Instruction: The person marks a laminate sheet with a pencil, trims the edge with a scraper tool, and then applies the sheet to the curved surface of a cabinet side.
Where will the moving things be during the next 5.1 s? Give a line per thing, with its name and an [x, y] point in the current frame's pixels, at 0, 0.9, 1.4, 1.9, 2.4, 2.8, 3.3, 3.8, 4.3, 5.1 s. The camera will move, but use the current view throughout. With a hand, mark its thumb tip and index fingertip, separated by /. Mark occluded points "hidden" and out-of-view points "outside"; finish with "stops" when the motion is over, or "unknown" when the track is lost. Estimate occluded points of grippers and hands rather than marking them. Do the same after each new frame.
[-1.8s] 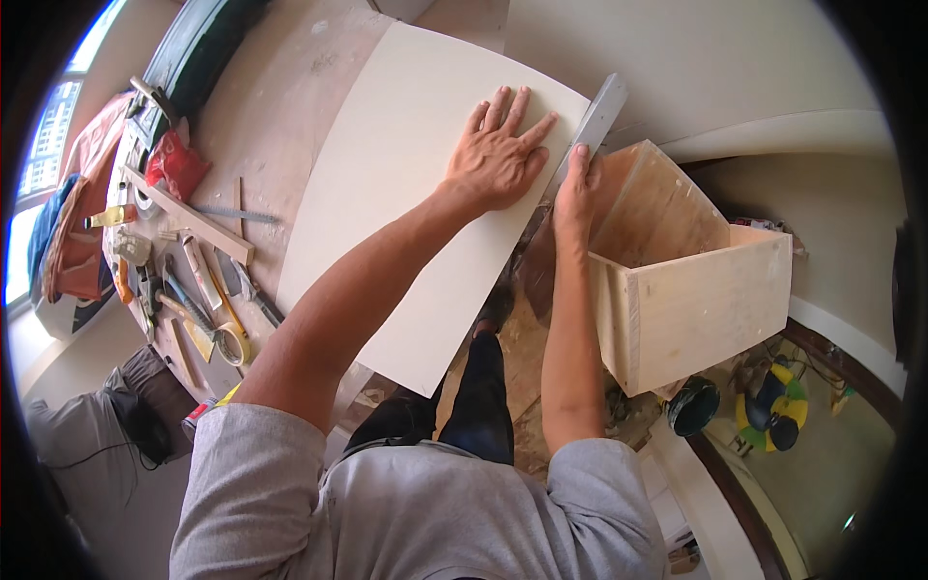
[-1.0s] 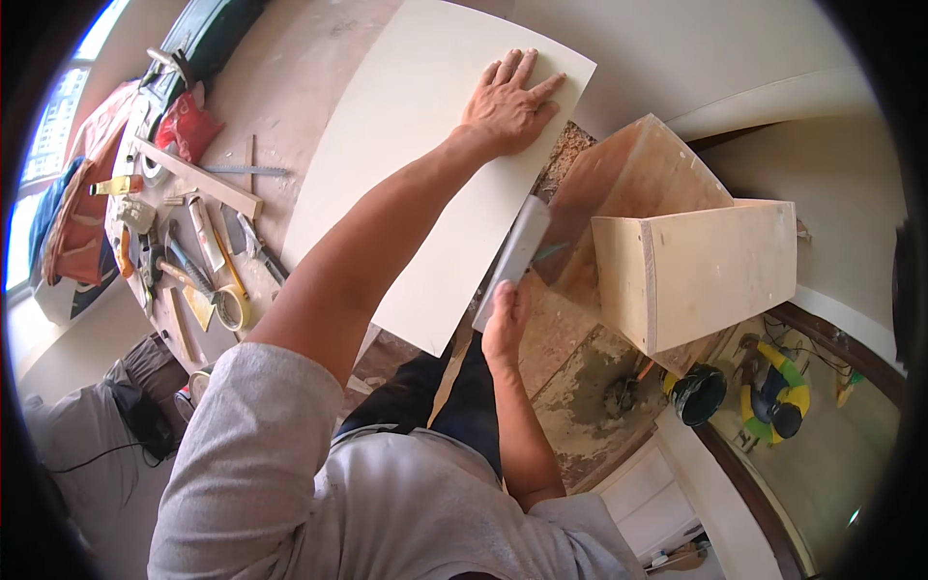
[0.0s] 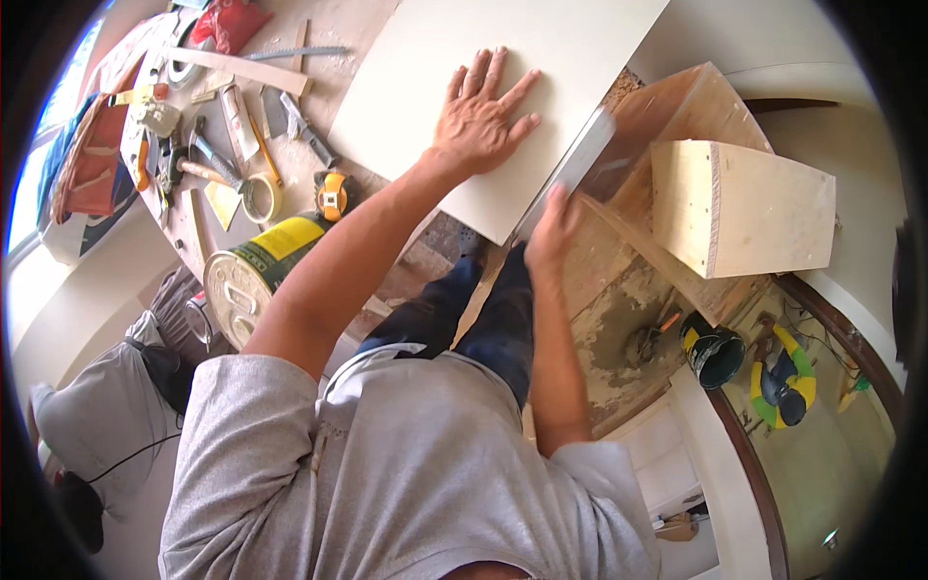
metal hand plane: [570, 170] [527, 228] [581, 164] [535, 222] [541, 256] [577, 158] [561, 237] [643, 73] [588, 146] [639, 205]
right hand: [561, 180]/[559, 175] [515, 231]/[515, 222] [577, 177]/[571, 170] [524, 232]/[509, 227] [521, 268]/[518, 257] [571, 170]/[562, 167] [559, 246]/[547, 240] [636, 78]/[619, 76] [579, 154]/[570, 150] [606, 233]/[624, 229]

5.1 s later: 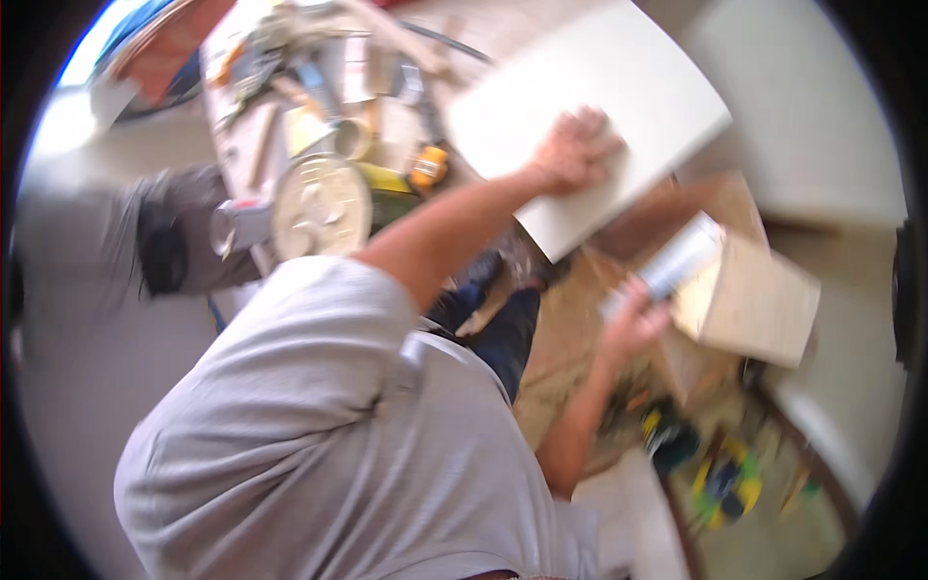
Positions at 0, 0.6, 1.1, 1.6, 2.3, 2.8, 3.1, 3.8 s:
cream laminate sheet: [592, 119] [601, 122] [599, 128] [620, 147] outside [724, 271] [755, 315] [687, 413]
metal hand plane: [667, 265] [623, 355] [624, 52] [450, 21] [444, 29] stops
left hand: [609, 168]/[619, 134] [551, 248]/[577, 210] [579, 243]/[600, 221] [625, 272]/[633, 248] [589, 276]/[609, 253] [599, 456]/[642, 476] [625, 425]/[665, 424] [730, 393]/[735, 356]
right hand: [638, 279]/[649, 283] [615, 370]/[645, 348] [627, 69]/[629, 50] [443, 31]/[458, 20] unknown

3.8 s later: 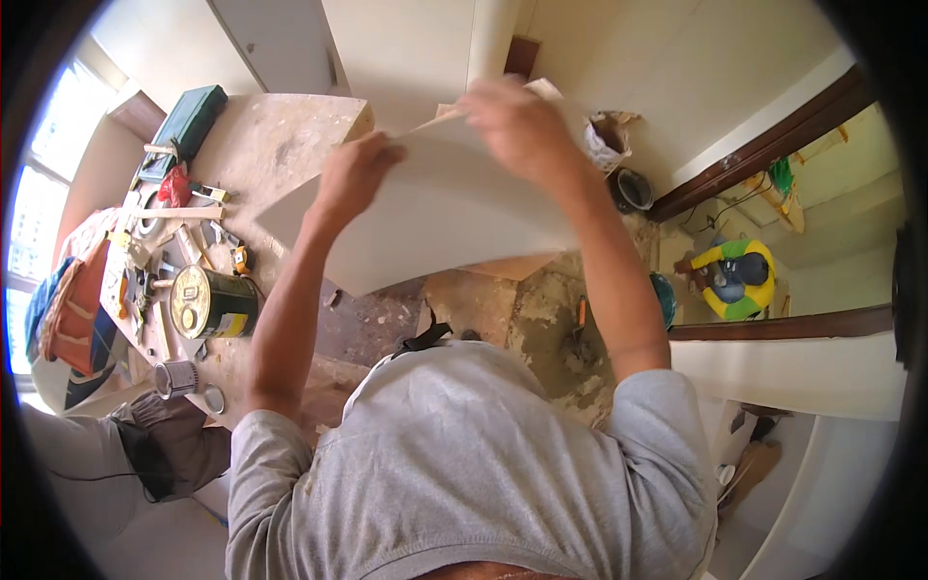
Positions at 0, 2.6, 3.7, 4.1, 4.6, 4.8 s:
cream laminate sheet: [442, 203] [696, 37] hidden hidden hidden hidden
left hand: [404, 152]/[393, 143] outside unknown
right hand: [483, 110]/[472, 101] [774, 70]/[782, 71] unknown

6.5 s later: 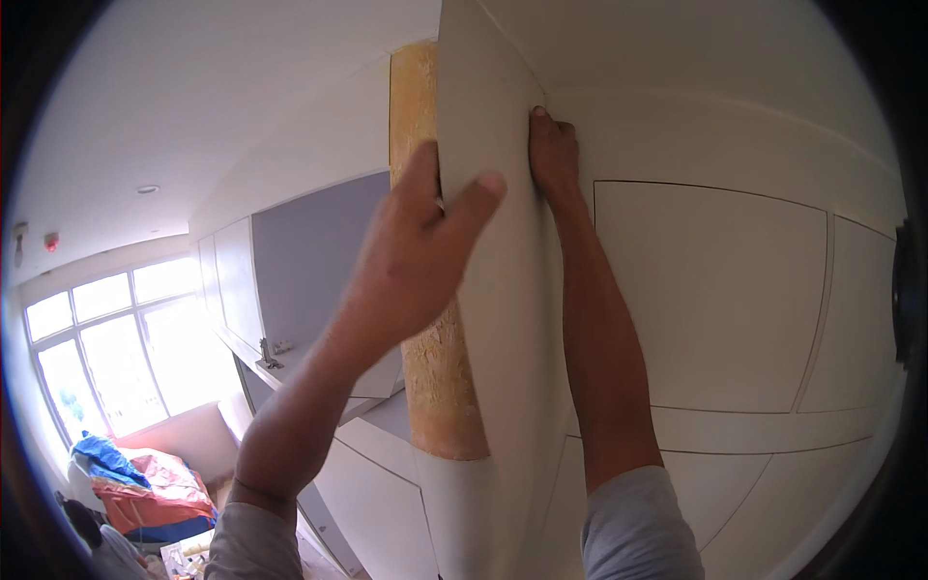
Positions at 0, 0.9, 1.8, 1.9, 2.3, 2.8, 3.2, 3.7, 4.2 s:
cream laminate sheet: [505, 246] [471, 252] [499, 247] [508, 247] [528, 249] [516, 255] stops
left hand: [475, 171]/[458, 175] [408, 118]/[394, 87] [430, 113]/[423, 96] [428, 116]/[424, 101] [441, 126]/[433, 115] [442, 146]/[428, 118] [431, 155]/[427, 123] [437, 161]/[434, 124] [435, 166]/[425, 124]
right hand: [541, 106]/[540, 118] [552, 105]/[537, 131] [561, 96]/[526, 103] [560, 97]/[526, 98] [551, 90]/[510, 85] [549, 84]/[501, 79] [551, 84]/[508, 82] [557, 82]/[520, 84] [572, 91]/[542, 100]

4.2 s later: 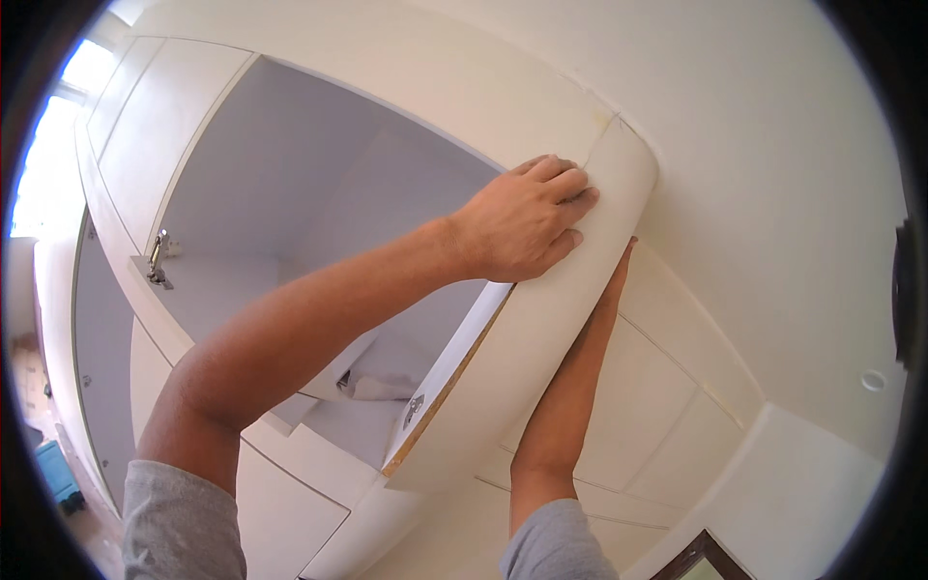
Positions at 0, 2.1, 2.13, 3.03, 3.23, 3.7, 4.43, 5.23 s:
cream laminate sheet: [534, 319] [570, 346] [572, 346] [544, 327] [533, 323] [549, 325] [525, 314] [507, 306]
left hand: [575, 229]/[595, 191] [571, 246]/[560, 193] [572, 243]/[561, 188] [622, 219]/[616, 155] [620, 220]/[614, 156] [615, 210]/[610, 166] [621, 205]/[619, 161] [626, 203]/[615, 155]
right hand: [639, 231]/[602, 206] [695, 280]/[691, 284] [694, 280]/[692, 286] [658, 267]/[642, 265] [642, 259]/[635, 260] [672, 271]/[673, 276] [632, 239]/[626, 238] [607, 239]/[589, 227]

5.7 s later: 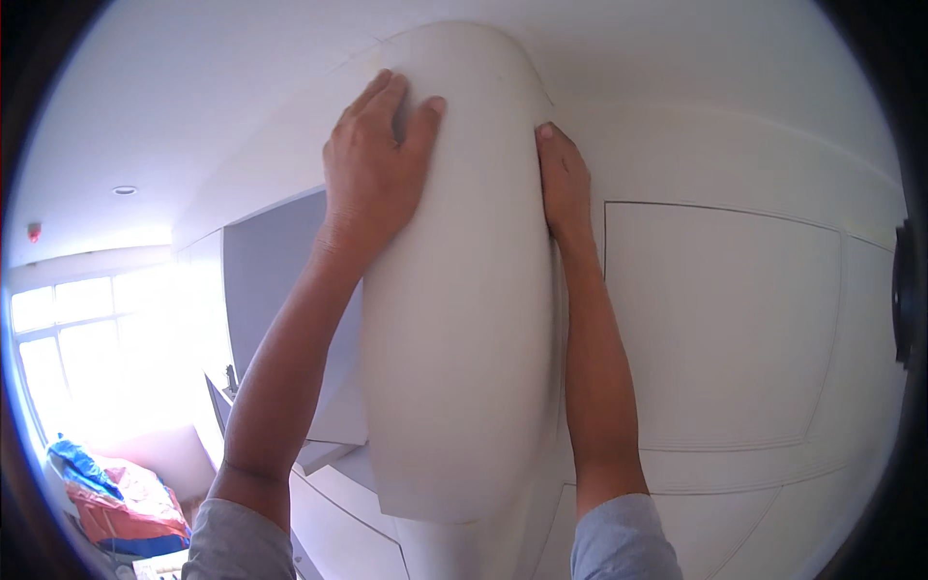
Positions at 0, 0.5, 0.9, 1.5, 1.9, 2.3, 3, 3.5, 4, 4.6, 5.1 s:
left hand: [436, 96]/[392, 73] [461, 110]/[390, 76] [455, 105]/[387, 77] [441, 101]/[375, 77] [440, 99]/[373, 76] [443, 102]/[376, 76] [454, 100]/[384, 71] [451, 107]/[390, 73] [459, 107]/[396, 73] [460, 109]/[409, 71] [467, 108]/[415, 72]
right hand: [545, 122]/[544, 126] [536, 114]/[542, 122] [525, 105]/[530, 120] [523, 110]/[537, 113] [530, 118]/[539, 114] [535, 117]/[542, 113] [515, 91]/[542, 105] [501, 70]/[529, 105] [500, 55]/[497, 74] [495, 45]/[494, 68] [510, 69]/[518, 96]

